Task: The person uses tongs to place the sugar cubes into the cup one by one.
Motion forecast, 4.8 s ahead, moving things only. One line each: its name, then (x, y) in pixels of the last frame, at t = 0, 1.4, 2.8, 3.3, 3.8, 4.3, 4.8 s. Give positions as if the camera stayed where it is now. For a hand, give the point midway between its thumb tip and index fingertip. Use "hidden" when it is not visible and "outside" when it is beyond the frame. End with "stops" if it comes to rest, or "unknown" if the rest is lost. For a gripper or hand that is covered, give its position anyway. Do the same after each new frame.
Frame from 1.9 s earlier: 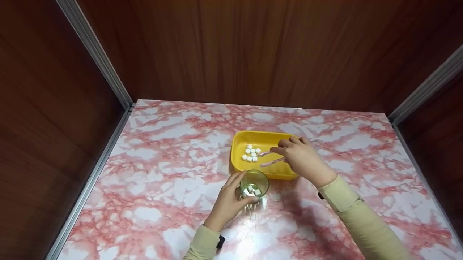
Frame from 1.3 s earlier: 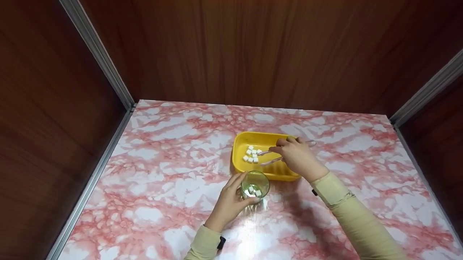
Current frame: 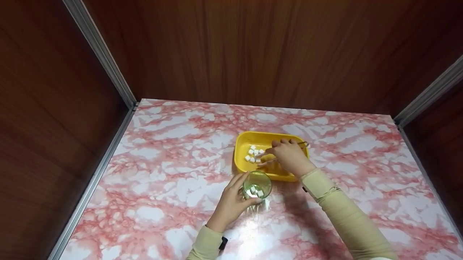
pink tongs: (276, 154) (276, 155) (277, 155) (278, 155) (283, 157) (289, 158) (292, 157)
white sugar cube: (258, 160) (259, 160) (260, 163) (261, 164) (266, 164) (270, 164) (273, 163)
right hand: (274, 153) (271, 156) (276, 155) (275, 157) (282, 155) (288, 156) (291, 156)

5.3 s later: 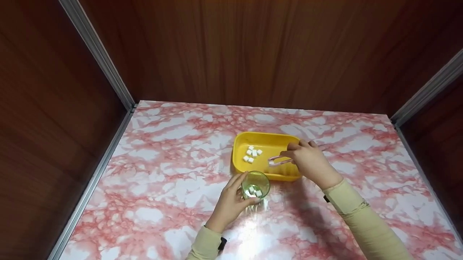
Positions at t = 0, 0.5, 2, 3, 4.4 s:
pink tongs: (291, 157) (289, 158) (278, 171) (278, 172) (284, 154)
white sugar cube: (271, 162) (269, 164) (256, 181) (249, 184) (249, 184)
right hand: (290, 156) (289, 157) (274, 175) (274, 174) (281, 153)

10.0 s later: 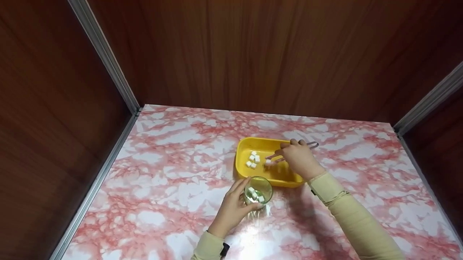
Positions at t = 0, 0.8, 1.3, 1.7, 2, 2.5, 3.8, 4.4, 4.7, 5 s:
pink tongs: (287, 155) (291, 157) (292, 160) (290, 164) (289, 168) (286, 176) (286, 178) (286, 178) (288, 175) (291, 169)
white sugar cube: (268, 162) (271, 163) (270, 166) (268, 171) (267, 175) (263, 182) (264, 186) (257, 191) stops
right hand: (285, 153) (289, 155) (289, 159) (288, 164) (287, 169) (283, 174) (280, 179) (281, 179) (284, 175) (289, 168)

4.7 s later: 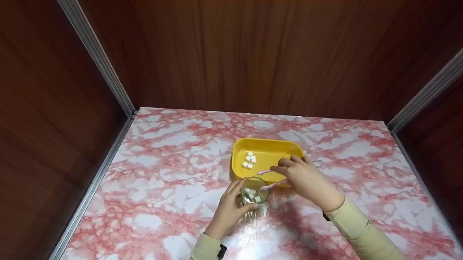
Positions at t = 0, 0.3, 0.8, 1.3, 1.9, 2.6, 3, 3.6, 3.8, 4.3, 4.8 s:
pink tongs: (284, 175) (286, 169) (285, 163) (282, 159) (277, 159) (271, 159) stops
right hand: (279, 174) (284, 168) (283, 162) (279, 158) (274, 157) (268, 158) (266, 160) stops

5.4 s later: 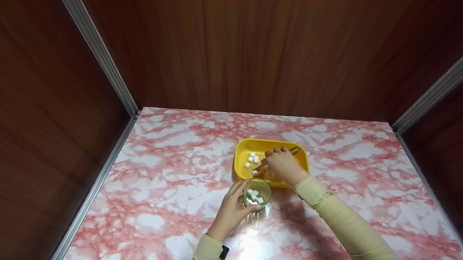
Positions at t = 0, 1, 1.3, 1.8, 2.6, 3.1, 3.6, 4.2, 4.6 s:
pink tongs: (272, 162) (278, 163) (280, 163) (286, 161) (292, 162) (294, 162) (294, 162) (288, 168) (284, 174)
white sugar cube: (255, 172) (260, 171) (262, 171) (267, 168) (271, 169) (272, 169) (272, 169) (265, 176) (261, 183)
right hand: (269, 165) (276, 164) (280, 162) (286, 159) (291, 161) (292, 162) (293, 162) (286, 168) (280, 175)

